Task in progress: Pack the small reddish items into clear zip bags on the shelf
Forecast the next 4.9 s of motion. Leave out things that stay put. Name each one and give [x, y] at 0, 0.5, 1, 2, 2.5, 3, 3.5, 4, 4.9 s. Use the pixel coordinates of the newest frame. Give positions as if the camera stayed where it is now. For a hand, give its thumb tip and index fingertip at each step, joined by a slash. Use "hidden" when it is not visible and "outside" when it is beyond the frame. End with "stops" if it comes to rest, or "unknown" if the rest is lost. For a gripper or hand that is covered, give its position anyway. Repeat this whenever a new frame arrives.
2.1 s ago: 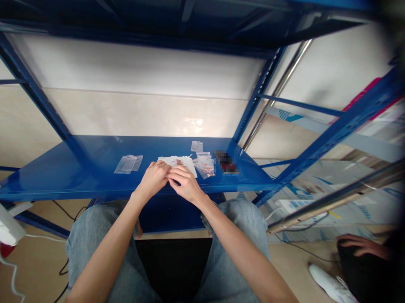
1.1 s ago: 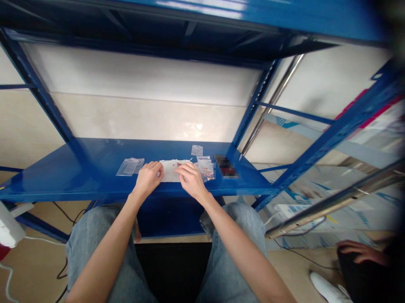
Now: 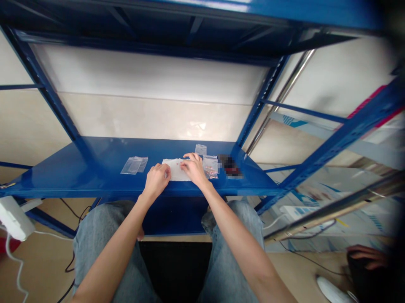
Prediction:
clear zip bag: hidden hidden hidden [164, 173] [170, 183] [169, 183] [167, 187] [169, 187] [171, 188]
small reddish item: hidden hidden hidden [184, 165] [184, 164] [184, 166] [175, 169] hidden hidden
left hand: [168, 172]/[170, 173] [168, 172]/[169, 173] [174, 174]/[176, 173] [175, 165]/[172, 166] [177, 169]/[176, 171] [177, 168]/[176, 171] [183, 175]/[181, 177] [180, 172]/[180, 174] [184, 182]/[185, 174]
right hand: [183, 166]/[181, 168] [181, 169]/[180, 171] [172, 170]/[173, 173] [185, 165]/[186, 166] [186, 165]/[186, 166] [188, 164]/[186, 163] [175, 167]/[174, 168] [184, 167]/[183, 168] [177, 172]/[177, 174]

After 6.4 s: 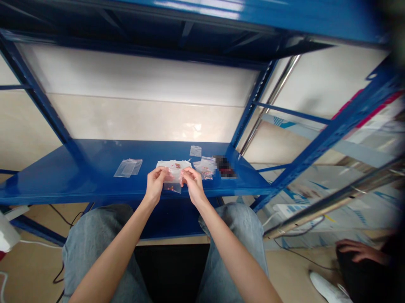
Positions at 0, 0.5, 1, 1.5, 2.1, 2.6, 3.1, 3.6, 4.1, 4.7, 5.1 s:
clear zip bag: [173, 182] [175, 182] [176, 184] [177, 186] [178, 183] [207, 160] [206, 164] [205, 168] stops
clear zip bag: [125, 168] [125, 168] [125, 168] [125, 168] [125, 168] [125, 168] [124, 167] [130, 166] [166, 173] [170, 175] hidden
left hand: [168, 168]/[169, 172] [174, 172]/[174, 175] [176, 174]/[176, 176] [177, 176]/[176, 178] [172, 171]/[174, 178] [142, 160]/[145, 160] [135, 167]/[127, 158] [135, 163]/[138, 161] [169, 170]/[166, 173] [171, 176]/[177, 170] [171, 179]/[178, 171]
right hand: [181, 170]/[182, 176] [179, 171]/[179, 176] [176, 173]/[177, 179] [175, 174]/[178, 180] [180, 171]/[181, 177] [211, 148]/[213, 148] [212, 155]/[211, 151] [208, 161]/[202, 153] [174, 175]/[170, 171] [175, 178]/[170, 177] [174, 180]/[166, 179]

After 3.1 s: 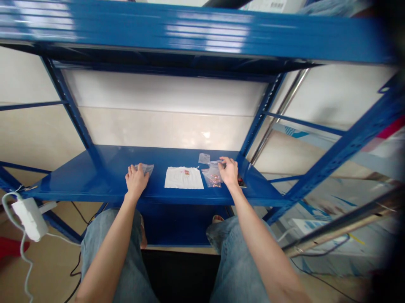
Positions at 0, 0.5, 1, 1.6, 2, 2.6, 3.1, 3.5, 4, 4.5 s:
clear zip bag: [139, 172] [144, 171] [177, 178] [181, 181] hidden hidden hidden hidden [167, 179] [169, 179]
left hand: [147, 172]/[140, 164] [148, 168]/[150, 167] [178, 176]/[176, 179] [180, 182]/[186, 177] [180, 185]/[187, 178] [183, 189]/[188, 188] [175, 182]/[179, 183] [170, 177]/[171, 179] [173, 176]/[174, 176] [174, 177]/[175, 178]
right hand: [220, 163]/[219, 159] [216, 169]/[210, 161] [183, 181]/[180, 177] [184, 184]/[180, 183] [183, 186]/[176, 185] [181, 197]/[172, 192] [180, 193]/[169, 189] [189, 182]/[181, 181] [184, 170]/[180, 168] [182, 171]/[179, 171]

